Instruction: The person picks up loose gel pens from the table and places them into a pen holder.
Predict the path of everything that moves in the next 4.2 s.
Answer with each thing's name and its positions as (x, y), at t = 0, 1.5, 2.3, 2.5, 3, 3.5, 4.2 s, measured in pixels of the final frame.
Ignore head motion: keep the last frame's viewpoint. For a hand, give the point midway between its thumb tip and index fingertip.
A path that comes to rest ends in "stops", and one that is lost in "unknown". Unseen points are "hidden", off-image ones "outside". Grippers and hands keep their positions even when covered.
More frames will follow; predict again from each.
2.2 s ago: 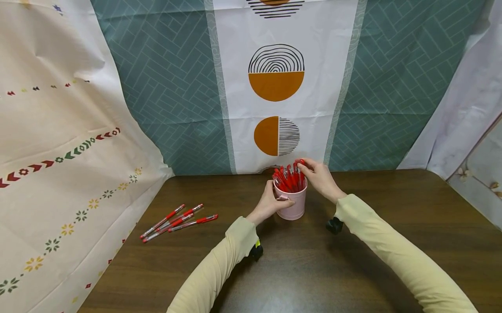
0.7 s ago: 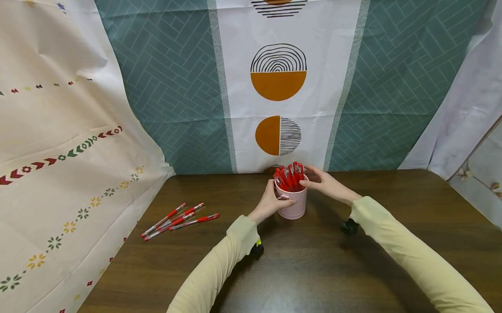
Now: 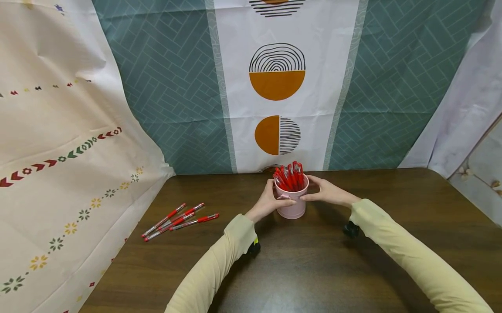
left hand: (285, 190) (284, 187) (283, 188) (283, 188) (269, 184) (241, 187) (206, 202)

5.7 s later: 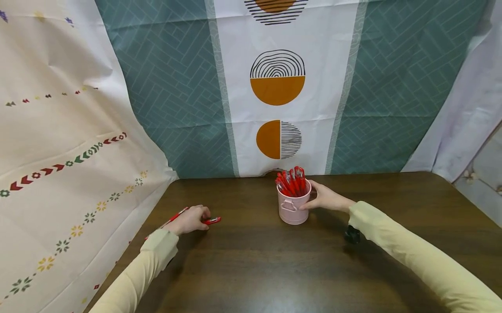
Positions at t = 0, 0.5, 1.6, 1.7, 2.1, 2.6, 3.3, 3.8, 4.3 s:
red gel pen: (209, 222) (210, 222) (213, 222) (213, 222) (213, 213) (216, 203) (223, 186) (233, 186) (248, 180)
left hand: (208, 224) (209, 225) (210, 224) (210, 223) (211, 214) (216, 204) (225, 186) (235, 172) (249, 162)

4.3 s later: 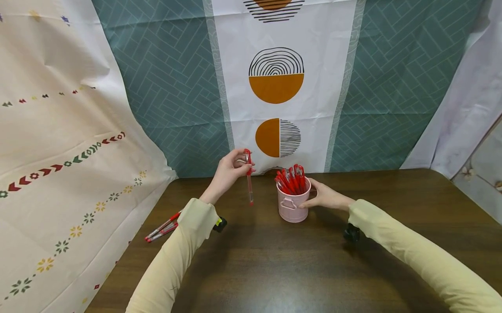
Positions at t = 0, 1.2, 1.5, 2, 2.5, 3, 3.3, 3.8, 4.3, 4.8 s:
red gel pen: (249, 177) (283, 176) (283, 180) (283, 182) stops
left hand: (249, 160) (277, 166) (276, 171) (275, 174) (275, 173) (278, 176) (278, 179) (277, 177) (269, 175) (254, 175)

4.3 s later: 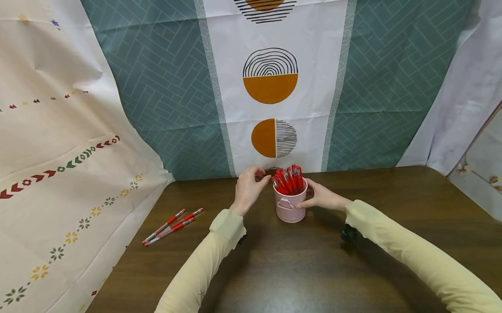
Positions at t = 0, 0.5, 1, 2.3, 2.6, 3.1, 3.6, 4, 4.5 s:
red gel pen: (183, 221) (183, 221) (183, 221) (183, 221) (183, 221) (183, 221) (183, 221) (183, 221) (195, 211)
left hand: (265, 175) (251, 176) (232, 187) (195, 208) (190, 214) (190, 216) (189, 214) (191, 213) (194, 213)

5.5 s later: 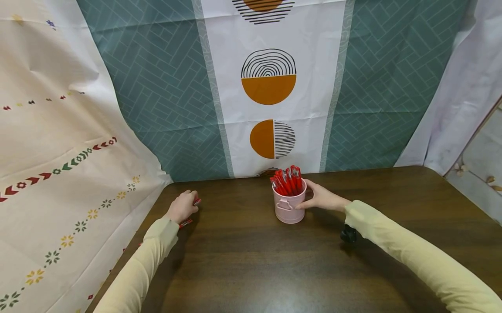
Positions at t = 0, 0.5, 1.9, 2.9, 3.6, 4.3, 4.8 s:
red gel pen: (195, 203) (201, 195) (214, 175) (234, 173) (253, 171) (270, 167) (276, 170)
left hand: (193, 205) (199, 197) (212, 175) (234, 157) (254, 153) (267, 149) (273, 152)

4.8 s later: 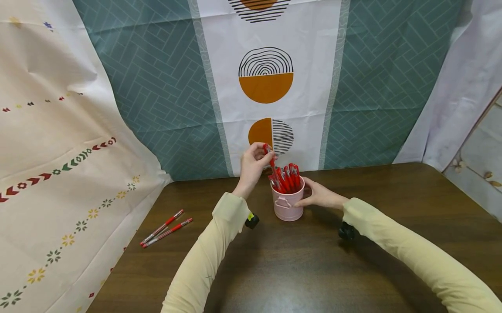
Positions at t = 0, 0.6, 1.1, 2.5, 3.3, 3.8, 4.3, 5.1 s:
red gel pen: (274, 168) (277, 174) (282, 178) (283, 181) (283, 181) (283, 181) hidden hidden
left hand: (270, 151) (276, 162) (281, 167) (278, 177) (276, 178) (276, 172) (262, 167) (238, 185)

